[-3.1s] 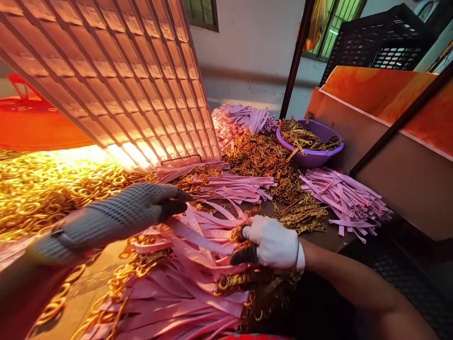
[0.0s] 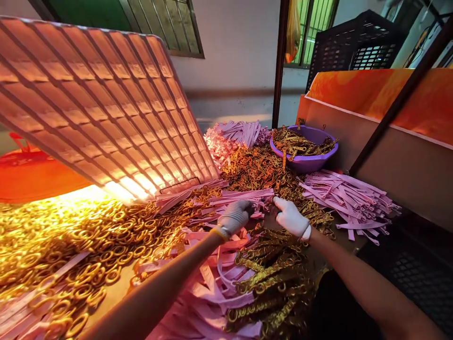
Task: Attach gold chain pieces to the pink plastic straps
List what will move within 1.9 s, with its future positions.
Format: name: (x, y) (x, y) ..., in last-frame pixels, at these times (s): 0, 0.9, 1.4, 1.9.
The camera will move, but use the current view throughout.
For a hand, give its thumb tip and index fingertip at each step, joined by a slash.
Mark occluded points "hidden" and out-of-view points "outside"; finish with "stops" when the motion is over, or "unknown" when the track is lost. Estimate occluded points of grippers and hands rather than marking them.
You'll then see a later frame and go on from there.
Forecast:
pink plastic strap: (244, 197) (234, 225) (228, 230) hidden
left hand: (259, 210)/(254, 212) (244, 244)/(239, 253) unknown

